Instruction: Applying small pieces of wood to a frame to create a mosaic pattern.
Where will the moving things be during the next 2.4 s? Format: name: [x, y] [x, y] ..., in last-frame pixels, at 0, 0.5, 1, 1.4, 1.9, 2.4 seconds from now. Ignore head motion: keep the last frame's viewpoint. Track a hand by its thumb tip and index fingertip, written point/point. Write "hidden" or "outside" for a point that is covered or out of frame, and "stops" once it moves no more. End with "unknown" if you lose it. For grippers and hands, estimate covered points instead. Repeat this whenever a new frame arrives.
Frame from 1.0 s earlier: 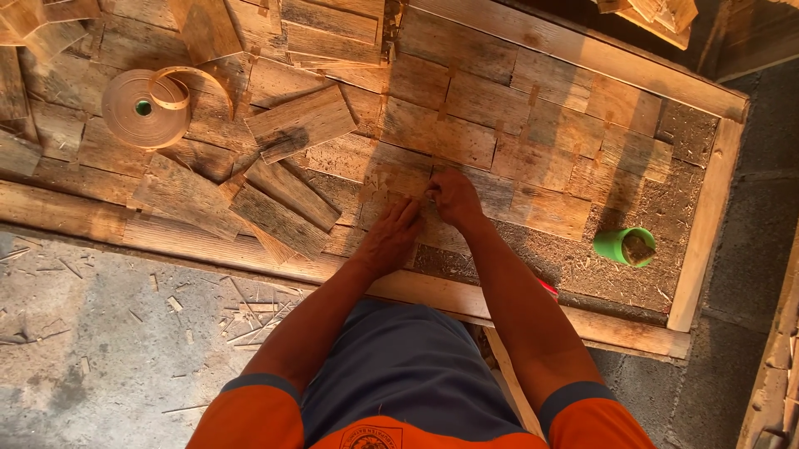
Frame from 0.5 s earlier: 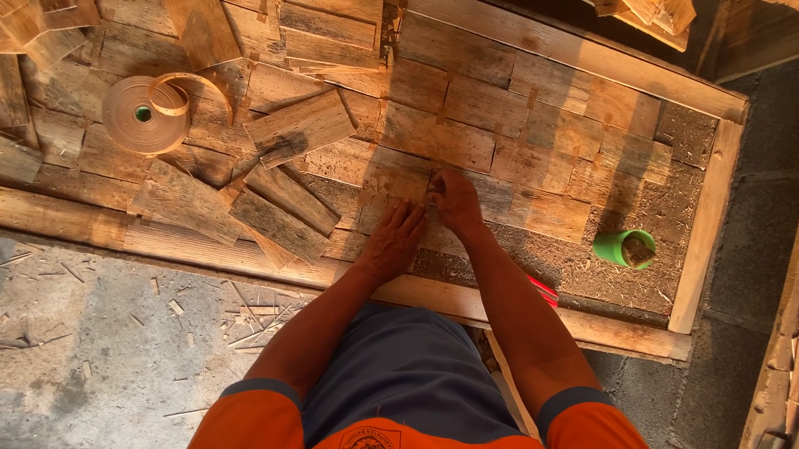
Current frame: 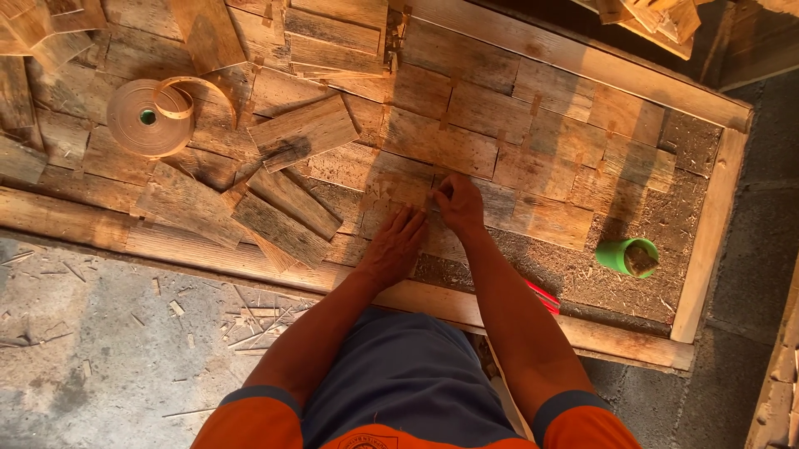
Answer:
small strip of brown paper tape: [434, 197] [434, 197] [432, 205] [430, 202] [391, 200] [407, 209]
left hand: [418, 248]/[425, 218] [415, 246]/[424, 219] [416, 246]/[422, 213] [410, 258]/[413, 224] [373, 270]/[370, 247] [378, 248]/[374, 236]
right hand: [430, 191]/[441, 190] [428, 195]/[442, 194] [428, 208]/[439, 198] [428, 200]/[434, 193] [383, 209]/[395, 197] [399, 210]/[407, 212]

